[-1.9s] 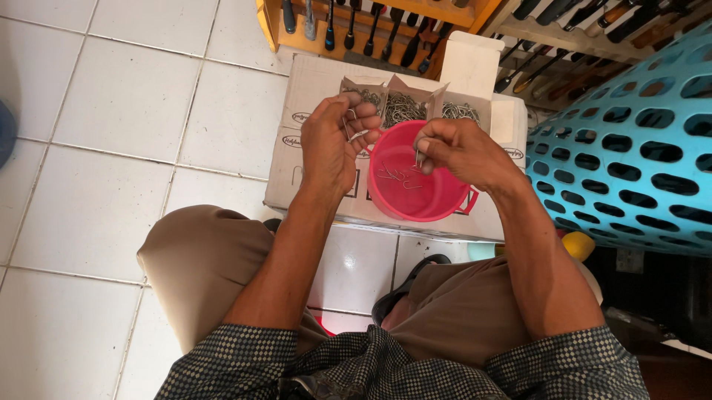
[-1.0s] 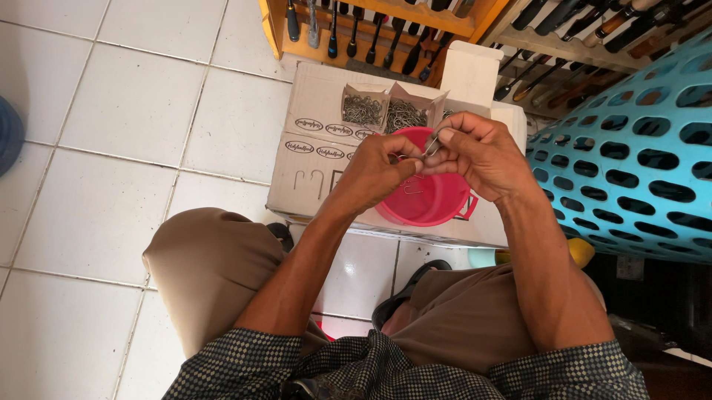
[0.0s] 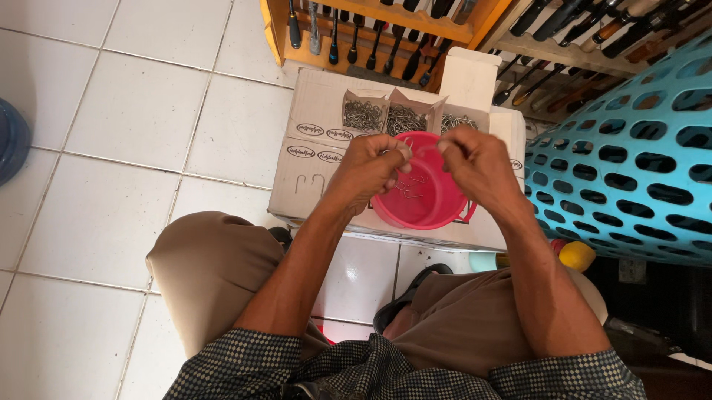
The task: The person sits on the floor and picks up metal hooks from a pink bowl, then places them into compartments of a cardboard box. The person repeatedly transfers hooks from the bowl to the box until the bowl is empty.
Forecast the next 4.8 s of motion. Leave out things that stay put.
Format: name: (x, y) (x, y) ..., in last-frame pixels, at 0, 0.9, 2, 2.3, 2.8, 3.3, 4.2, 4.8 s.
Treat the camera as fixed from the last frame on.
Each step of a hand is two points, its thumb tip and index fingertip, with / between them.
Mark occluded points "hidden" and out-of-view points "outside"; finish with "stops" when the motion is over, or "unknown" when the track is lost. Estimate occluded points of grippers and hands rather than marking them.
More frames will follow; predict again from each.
silver metal fishing hook: (441, 146) (430, 146) (402, 144) (394, 147) (371, 140) hidden hidden hidden
small bunch of metal fishing hooks: (403, 150) (388, 149) (376, 140) (373, 137) (368, 136) (296, 108) (290, 110) (321, 120)
left hand: (406, 156)/(411, 155) (387, 126)/(405, 139) (392, 130)/(396, 139) (356, 113)/(380, 116) (345, 120)/(381, 113) (278, 89)/(280, 68) (273, 86)/(277, 67) (311, 100)/(318, 83)
right hand: (443, 148)/(435, 149) (436, 137)/(430, 140) (411, 154)/(409, 153) (402, 156)/(402, 159) (379, 157)/(383, 154) (394, 132)/(392, 144) (387, 140)/(393, 159) (387, 177)/(386, 181)

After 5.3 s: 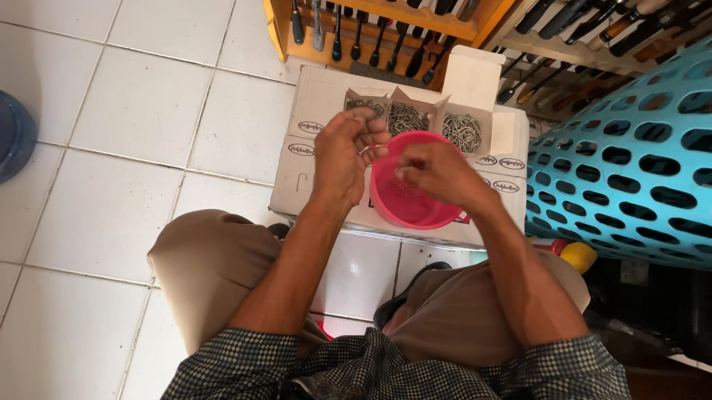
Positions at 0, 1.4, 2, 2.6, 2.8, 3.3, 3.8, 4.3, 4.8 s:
small bunch of metal fishing hooks: (364, 147) (380, 142) (380, 143) hidden hidden hidden hidden hidden hidden
silver metal fishing hook: (399, 176) (389, 151) (387, 152) (389, 132) (386, 139) (352, 111) hidden hidden hidden
left hand: (360, 123)/(369, 114) (349, 121)/(385, 116) (352, 125)/(391, 118) (391, 129)/(388, 129) (384, 132)/(383, 129) (350, 114)/(351, 112) (354, 111)/(359, 114) (403, 129)/(409, 140) (404, 127)/(410, 137)
right hand: (402, 177)/(396, 175) (396, 161)/(399, 157) (389, 162)/(396, 160) (410, 144)/(405, 146) (404, 148)/(401, 145) (426, 147)/(422, 140) (436, 153)/(432, 153) (413, 182)/(412, 180) (414, 175)/(413, 182)

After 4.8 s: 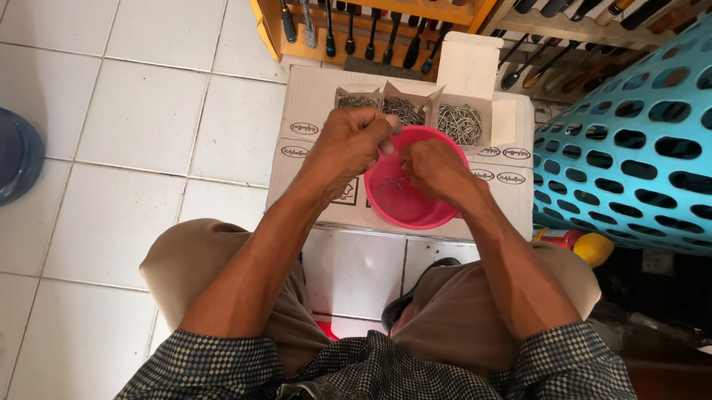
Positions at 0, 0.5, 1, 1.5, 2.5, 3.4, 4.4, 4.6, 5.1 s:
silver metal fishing hook: (402, 178) (409, 156) (400, 144) (397, 139) (381, 147) (396, 124) (351, 110) hidden hidden
left hand: (390, 122)/(398, 133) (406, 157)/(408, 159) (393, 131)/(396, 132) (357, 104)/(379, 107) (365, 115)/(389, 112) (395, 118)/(395, 121) (351, 112)/(351, 111) (340, 108)/(344, 110) (363, 108)/(371, 118)
right hand: (410, 170)/(411, 177) (417, 159)/(408, 170) (411, 148)/(409, 146) (403, 144)/(405, 144) (386, 154)/(387, 156) (407, 133)/(404, 140) (429, 134)/(425, 136) (421, 158)/(419, 159) (410, 173)/(414, 177)

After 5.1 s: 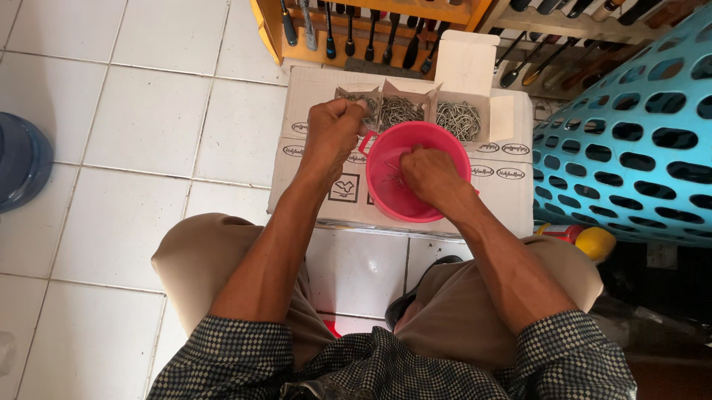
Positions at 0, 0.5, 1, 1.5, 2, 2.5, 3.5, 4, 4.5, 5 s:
silver metal fishing hook: hidden hidden (412, 155) (409, 153) (413, 154) (408, 128) (395, 146) (419, 130) (349, 114) (351, 109)
left hand: (362, 105)/(370, 115) (375, 112)/(382, 121) (406, 154)/(409, 151) (397, 147)/(401, 151) (400, 151)/(399, 157) (400, 131)/(400, 134) (388, 107)/(416, 129) (414, 136)/(415, 132) (351, 115)/(351, 119) (347, 111)/(349, 114)
right hand: (410, 170)/(415, 175) (415, 172)/(420, 176) (425, 165)/(415, 166) (422, 157)/(415, 147) (425, 147)/(415, 132) (413, 139)/(410, 129) (399, 143)/(401, 136) (427, 116)/(425, 117) (415, 130)/(413, 129) (429, 133)/(420, 136)

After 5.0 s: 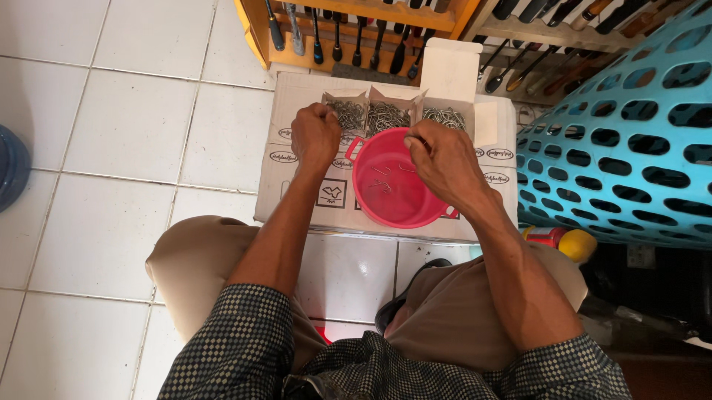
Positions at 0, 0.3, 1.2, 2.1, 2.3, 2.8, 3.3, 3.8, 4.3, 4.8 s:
small bunch of metal fishing hooks: hidden hidden (343, 131) hidden hidden (363, 128) (362, 129) (372, 126) (382, 123) (376, 135)
silver metal fishing hook: hidden hidden hidden (390, 131) (388, 131) (367, 130) (365, 132) (380, 126) (385, 120) (388, 134)
left hand: (333, 116)/(335, 119) (317, 106)/(326, 113) (334, 91)/(361, 110) (386, 131)/(388, 139) (380, 122)/(383, 129) (339, 106)/(370, 103) (338, 109)/(373, 104) (380, 117)/(379, 115) (378, 126)/(385, 113) (372, 130)/(380, 112)
right hand: (414, 139)/(405, 141) (406, 164)/(401, 172) (386, 171)/(387, 172) (400, 123)/(391, 115) (402, 128)/(397, 123) (376, 139)/(382, 139) (370, 146)/(379, 147) (387, 131)/(389, 137) (400, 130)/(400, 137) (401, 144)/(404, 146)

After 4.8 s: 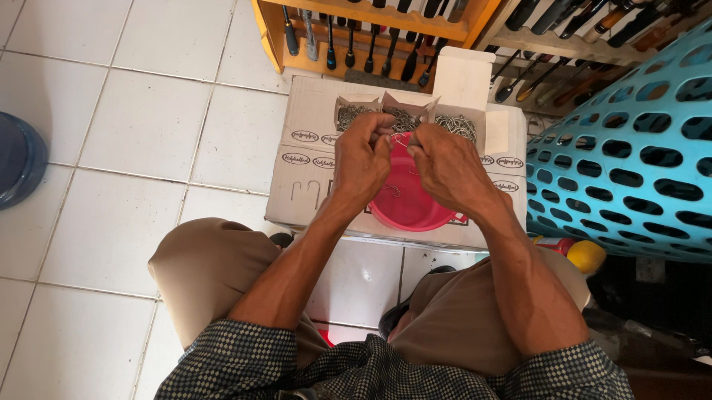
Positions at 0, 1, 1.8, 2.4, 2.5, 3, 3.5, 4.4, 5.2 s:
small bunch of metal fishing hooks: (389, 140) (377, 162) hidden hidden hidden hidden hidden hidden hidden
silver metal fishing hook: (400, 140) (395, 143) (354, 117) (347, 119) hidden hidden hidden hidden hidden
silver metal fishing hook: hidden hidden hidden hidden hidden hidden hidden (416, 139) (396, 132)
left hand: (385, 136)/(393, 119) (379, 150)/(391, 134) (351, 115)/(354, 116) (343, 120)/(349, 122) (341, 119)/(347, 122) (355, 118)/(363, 125) (363, 117)/(374, 125) (406, 133)/(411, 139) (391, 127)/(395, 127)
right hand: (413, 150)/(416, 152) (410, 138)/(411, 144) (405, 134)/(405, 132) (419, 173)/(417, 177) (415, 170)/(416, 176) (405, 174)/(409, 177) (400, 177)/(406, 180) (420, 129)/(422, 116) (401, 138)/(402, 144)

